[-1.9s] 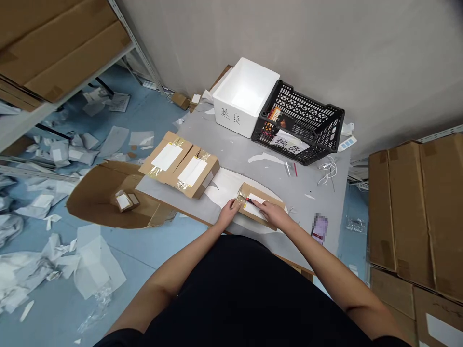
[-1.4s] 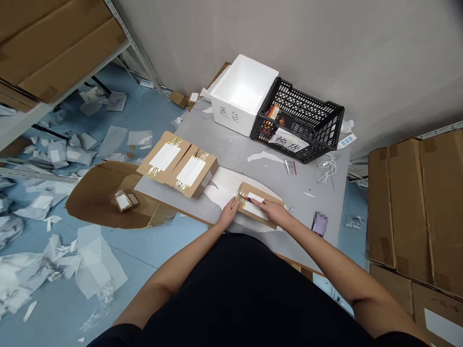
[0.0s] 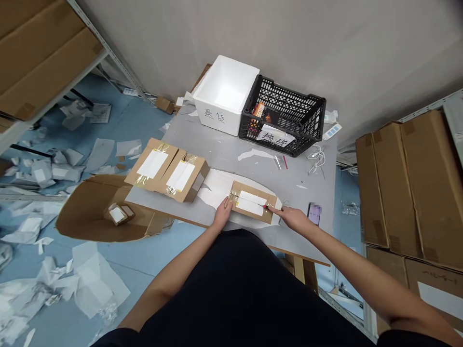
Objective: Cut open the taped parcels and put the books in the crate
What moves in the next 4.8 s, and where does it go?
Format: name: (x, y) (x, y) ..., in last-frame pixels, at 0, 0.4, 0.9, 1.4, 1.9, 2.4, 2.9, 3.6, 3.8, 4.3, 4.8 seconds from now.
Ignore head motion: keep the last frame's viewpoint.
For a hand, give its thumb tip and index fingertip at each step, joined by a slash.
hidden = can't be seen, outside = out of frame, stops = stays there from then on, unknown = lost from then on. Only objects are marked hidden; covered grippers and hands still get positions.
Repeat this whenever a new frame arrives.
red and black utility knife: (275, 210) (288, 217) (293, 222) (293, 225) (286, 221) (284, 224) (285, 226) (290, 236) (287, 227) (277, 184) (288, 219)
left hand: (232, 201)/(231, 196) (232, 202)/(232, 197) (232, 202)/(229, 195) (248, 214)/(253, 198) (249, 220)/(259, 201) (248, 217)/(256, 200) (247, 217)/(256, 199) (250, 214)/(257, 197) (248, 199)/(249, 184) (249, 210)/(245, 195) (250, 194)/(255, 180)
right hand: (287, 216)/(270, 207) (303, 225)/(284, 214) (310, 234)/(293, 221) (294, 235)/(294, 221) (286, 230)/(287, 218) (285, 233)/(284, 219) (287, 237)/(286, 222) (290, 243)/(288, 235) (288, 230)/(282, 227) (275, 189)/(274, 186) (286, 220)/(284, 220)

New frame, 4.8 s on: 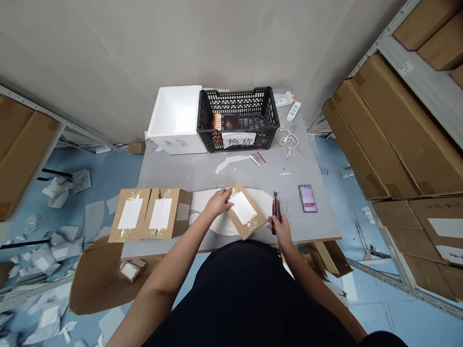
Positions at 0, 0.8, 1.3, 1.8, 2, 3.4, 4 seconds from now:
left hand: (232, 203)/(233, 188) (238, 225)/(239, 206) (241, 219)/(240, 204) (242, 219)/(240, 203) (241, 219)/(240, 203) (241, 228)/(240, 205) (240, 228)/(240, 206)
right hand: (274, 215)/(274, 214) (275, 213)/(275, 203) (277, 223)/(275, 210) (279, 223)/(276, 210) (276, 220)/(275, 208) (277, 225)/(275, 212) (280, 230)/(276, 217)

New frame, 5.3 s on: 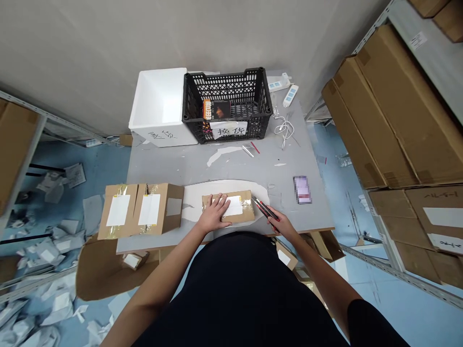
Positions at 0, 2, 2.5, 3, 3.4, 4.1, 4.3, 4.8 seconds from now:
small taped cardboard parcel: (228, 207) (228, 209) (228, 208) (229, 203) (231, 191) (230, 191) (231, 194) (231, 197)
red and black utility knife: (265, 210) (277, 207) (274, 196) (268, 196) (268, 196) (268, 196) (268, 196) (275, 197)
left hand: (230, 224)/(231, 201) (224, 212)/(220, 196) (199, 200)/(209, 206) (200, 190)/(213, 195) (213, 194)/(212, 180) (205, 181)/(209, 181) (210, 199)/(206, 190) (212, 207)/(209, 201)
right hand: (268, 219)/(267, 206) (277, 210)/(281, 203) (276, 199)/(281, 192) (254, 189)/(248, 189) (250, 184)/(251, 173) (255, 177)/(250, 177) (252, 194)/(252, 187) (277, 205)/(284, 198)

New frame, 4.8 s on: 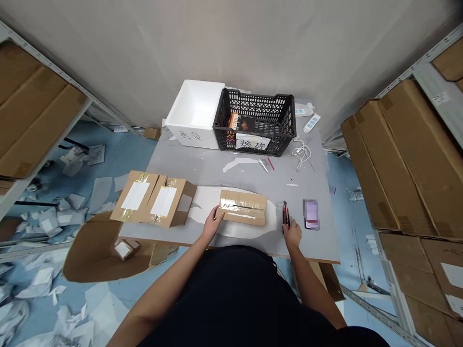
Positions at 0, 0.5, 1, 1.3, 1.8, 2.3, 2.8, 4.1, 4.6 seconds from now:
red and black utility knife: (286, 215) (282, 210) (232, 207) (226, 207) (228, 206) (232, 207) (238, 209) (290, 219) (283, 221)
left hand: (223, 212)/(220, 205) (224, 214)/(219, 205) (223, 214)/(219, 208) (223, 215)/(219, 208) (222, 214)/(220, 208) (222, 214)/(220, 209) (222, 214)/(219, 208) (223, 215)/(222, 204) (236, 220)/(240, 200)
right hand: (285, 224)/(293, 219) (280, 215)/(284, 212) (247, 212)/(237, 204) (243, 211)/(232, 205) (246, 210)/(232, 205) (251, 210)/(235, 206) (255, 211)/(240, 207) (302, 228)/(289, 216) (282, 227)/(284, 215)

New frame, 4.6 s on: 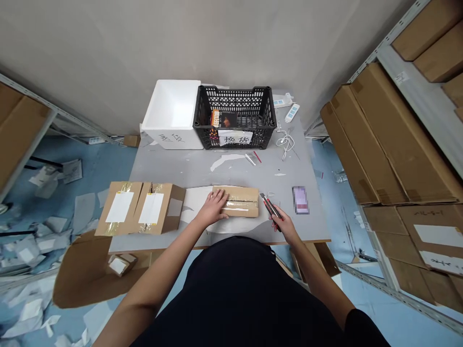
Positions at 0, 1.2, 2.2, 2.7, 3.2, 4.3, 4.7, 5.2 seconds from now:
small taped cardboard parcel: (235, 201) (235, 202) (235, 201) (235, 199) (236, 201) (239, 210) (234, 207) (234, 205)
red and black utility knife: (271, 209) (269, 213) (276, 222) (280, 204) stops
left hand: (228, 216)/(229, 195) (235, 218)/(238, 199) (236, 217)/(238, 197) (229, 201)/(228, 186) (227, 200)/(222, 187) (227, 209)/(219, 190) (227, 217)/(220, 199) (237, 222)/(238, 198)
right hand: (272, 215)/(273, 204) (270, 221)/(270, 209) (278, 229)/(277, 219) (278, 212)/(282, 207) (263, 209)/(260, 207) (260, 216)/(264, 207) (265, 198)/(264, 192) (279, 215)/(282, 211)

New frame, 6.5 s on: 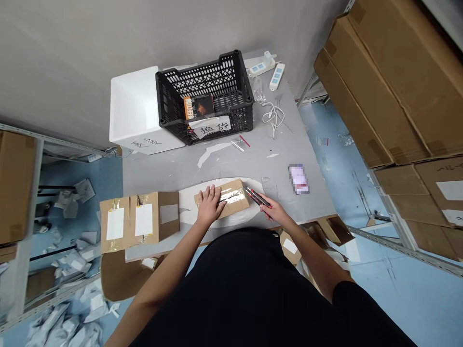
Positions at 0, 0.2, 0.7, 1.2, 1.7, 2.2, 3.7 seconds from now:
red and black utility knife: (258, 199) (257, 198) (258, 199) (257, 201) (259, 204) (262, 203) (276, 192)
left hand: (225, 203)/(220, 188) (224, 202)/(220, 189) (224, 202)/(220, 189) (223, 202)/(220, 189) (224, 202)/(221, 189) (224, 202)/(221, 189) (222, 211)/(222, 198)
right hand: (261, 207)/(259, 193) (260, 207)/(258, 193) (259, 206)/(259, 193) (260, 209)/(259, 196) (262, 211)/(260, 197) (267, 212)/(261, 197) (276, 199)/(279, 190)

